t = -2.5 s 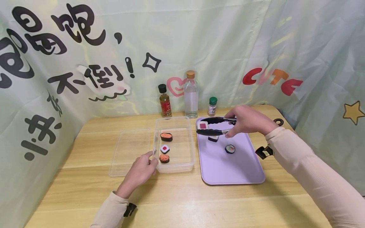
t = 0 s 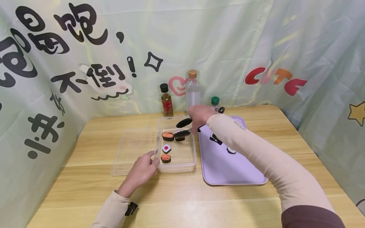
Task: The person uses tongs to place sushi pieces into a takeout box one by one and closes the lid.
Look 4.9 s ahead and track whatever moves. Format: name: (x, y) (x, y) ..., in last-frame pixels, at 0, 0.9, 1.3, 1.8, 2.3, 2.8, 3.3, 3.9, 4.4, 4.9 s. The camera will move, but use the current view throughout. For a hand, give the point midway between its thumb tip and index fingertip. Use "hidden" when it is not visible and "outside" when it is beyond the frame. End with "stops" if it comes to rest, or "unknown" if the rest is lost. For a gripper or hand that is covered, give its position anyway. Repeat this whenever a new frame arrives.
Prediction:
black and steel tongs: (197, 124) (227, 118) (238, 126) (241, 135) (242, 138) (242, 138) (241, 135) (239, 124) (228, 119) (213, 120)
square sushi with orange center: (215, 136) (215, 136) (215, 136) (215, 136) (215, 135) (215, 136) (215, 131) (210, 120) (198, 118) (186, 123)
right hand: (197, 127) (222, 122) (234, 130) (238, 140) (238, 143) (238, 143) (239, 137) (235, 125) (223, 121) (210, 123)

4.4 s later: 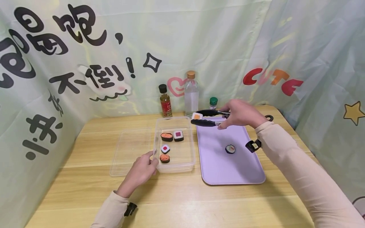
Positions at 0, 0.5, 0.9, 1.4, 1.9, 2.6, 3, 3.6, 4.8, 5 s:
black and steel tongs: (226, 119) (212, 120) (203, 125) (198, 130) (195, 133) (194, 134) (196, 131) (214, 129) (257, 151) (258, 153)
square sushi with orange center: (197, 118) (184, 123) (178, 129) (174, 137) (174, 142) (174, 144) stops
right hand: (222, 121) (208, 123) (202, 130) (197, 136) (196, 140) (194, 140) (197, 138) (211, 132) (253, 154) (256, 156)

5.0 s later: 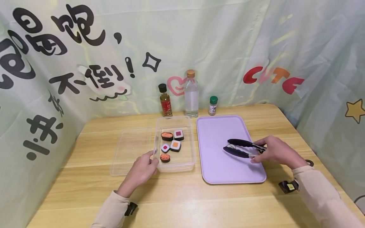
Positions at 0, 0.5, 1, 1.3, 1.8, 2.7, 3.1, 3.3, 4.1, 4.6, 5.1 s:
black and steel tongs: (259, 152) (260, 154) (257, 149) (255, 143) (240, 131) (210, 135) (205, 140) (204, 141) (202, 145) (207, 144) (225, 138)
round sushi roll with pale filling: (231, 148) (231, 148) (228, 143) (225, 138) (210, 129) (182, 139) (178, 146) (178, 147) (179, 157) stops
right hand: (256, 155) (257, 156) (254, 151) (251, 144) (236, 133) (207, 137) (202, 143) (201, 145) (200, 150) (204, 147) (221, 140)

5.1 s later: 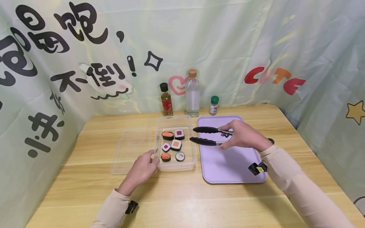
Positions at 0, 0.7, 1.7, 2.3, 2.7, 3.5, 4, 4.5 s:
black and steel tongs: (226, 137) (253, 135) (270, 140) (270, 143) stops
left hand: (160, 154) (160, 154) (160, 154) (159, 153) (160, 153) (135, 149) (117, 147) (116, 152)
right hand: (222, 140) (250, 132) (271, 134) (272, 139) (272, 140) (281, 132) (266, 135) (242, 143)

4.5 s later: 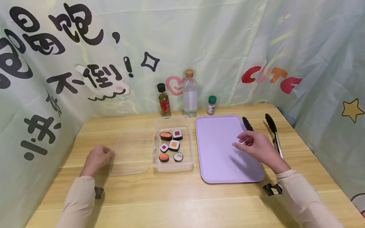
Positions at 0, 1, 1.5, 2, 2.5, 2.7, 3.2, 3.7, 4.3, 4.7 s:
clear plastic lid: (131, 150) (129, 148) (123, 139) (133, 137) (154, 132) (160, 131) (167, 119) (170, 106) (170, 105) (170, 108)
left hand: (114, 154) (111, 151) (105, 144) (114, 136) (135, 132) (141, 130) (147, 122) (149, 115) stops
right hand: (240, 142) (217, 151) (209, 149) (193, 143) (183, 133) (184, 128) (191, 115) (193, 108) stops

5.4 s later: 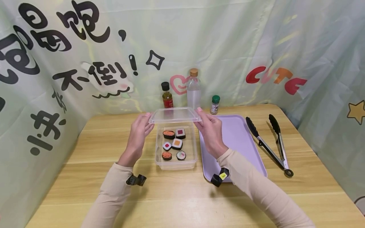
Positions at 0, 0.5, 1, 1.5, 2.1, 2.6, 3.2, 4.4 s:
clear plastic lid: (175, 115) (177, 123) (176, 132) (177, 137) stops
left hand: (153, 115) (159, 125) (159, 133) (160, 138) (161, 141) (161, 141) (169, 122) (171, 120)
right hand: (201, 110) (198, 120) (196, 132) (196, 137) (196, 140) (196, 139) (185, 121) (182, 119)

